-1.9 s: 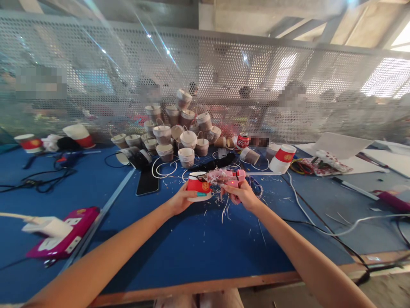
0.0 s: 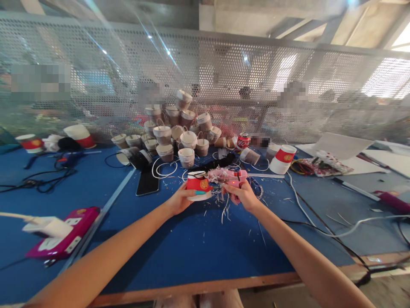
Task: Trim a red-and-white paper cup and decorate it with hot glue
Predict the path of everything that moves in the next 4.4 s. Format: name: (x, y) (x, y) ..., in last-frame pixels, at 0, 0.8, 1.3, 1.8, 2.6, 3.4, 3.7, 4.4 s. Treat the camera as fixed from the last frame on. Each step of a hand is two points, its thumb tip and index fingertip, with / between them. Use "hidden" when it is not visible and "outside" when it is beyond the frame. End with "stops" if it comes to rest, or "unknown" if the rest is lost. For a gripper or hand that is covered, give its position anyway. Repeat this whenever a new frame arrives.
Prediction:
right hand: (222, 185)/(221, 187) (224, 184)/(225, 186) (222, 186)/(221, 186) (220, 188)/(217, 183) (221, 187)/(221, 187) (223, 185)/(227, 189) stops

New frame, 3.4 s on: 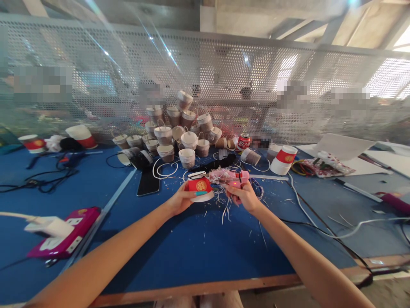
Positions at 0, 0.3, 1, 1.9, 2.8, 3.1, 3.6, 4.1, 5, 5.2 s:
pink hot glue gun: (234, 179) (234, 179) (234, 177) (232, 180) (234, 178) (234, 176) (241, 180) (248, 183) stops
left hand: (198, 194)/(202, 182) (197, 194)/(202, 182) (195, 193)/(202, 180) (203, 193)/(202, 182) (202, 191)/(200, 178) (202, 192)/(200, 179) (204, 189)/(199, 178) (206, 192)/(202, 182) (201, 194)/(203, 180) (199, 195)/(203, 179)
right hand: (223, 185)/(227, 189) (223, 185)/(228, 190) (224, 183)/(230, 189) (222, 187)/(221, 186) (224, 184)/(224, 184) (225, 182)/(225, 181) (243, 182)/(248, 173) (217, 199)/(211, 194) (225, 192)/(221, 193) (229, 188)/(224, 189)

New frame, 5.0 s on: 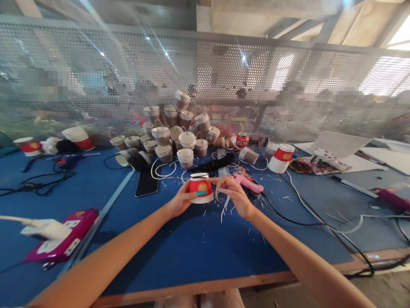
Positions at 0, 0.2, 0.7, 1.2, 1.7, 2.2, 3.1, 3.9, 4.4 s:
pink hot glue gun: (245, 182) (245, 182) (245, 182) (245, 182) (245, 182) (245, 182) (240, 176) (227, 171) (227, 173)
right hand: (223, 191)/(219, 192) (227, 187)/(222, 188) (223, 190)/(221, 194) (226, 185)/(225, 192) (223, 188)/(221, 194) (225, 185)/(225, 194) (243, 180)/(247, 175) (229, 175)/(234, 184) (226, 176)/(234, 186)

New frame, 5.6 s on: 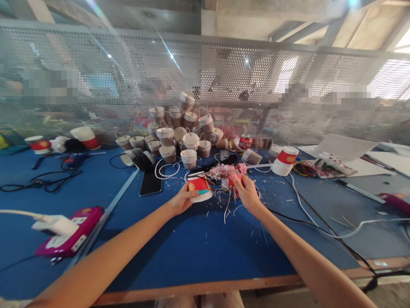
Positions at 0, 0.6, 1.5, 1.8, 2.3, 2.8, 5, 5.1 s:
pink hot glue gun: (232, 174) (231, 175) (247, 167) (242, 179) (249, 182) stops
right hand: (233, 176)/(238, 187) (231, 177)/(237, 189) (248, 175)/(249, 174) (241, 185)/(240, 173) (221, 205)/(212, 192) (225, 204)/(217, 191) (235, 219)/(244, 239) (223, 218)/(229, 231)

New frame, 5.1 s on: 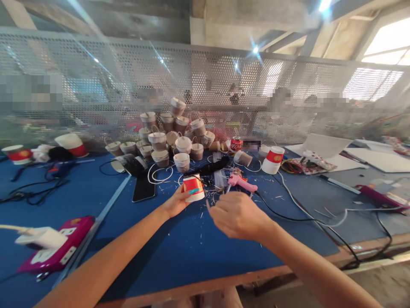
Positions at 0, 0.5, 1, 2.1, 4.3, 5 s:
pink hot glue gun: (240, 182) (238, 180) (236, 179) (226, 187) stops
right hand: (215, 217)/(221, 229) (229, 192)/(225, 179) (237, 189)/(241, 180) (218, 194)/(218, 195) stops

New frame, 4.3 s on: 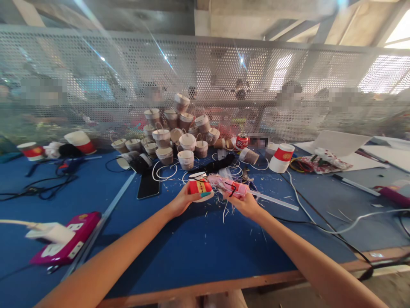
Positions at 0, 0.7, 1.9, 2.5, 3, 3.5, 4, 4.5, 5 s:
pink hot glue gun: (231, 187) (232, 184) (227, 191) hidden hidden (232, 186) (232, 184) (240, 177) (248, 185)

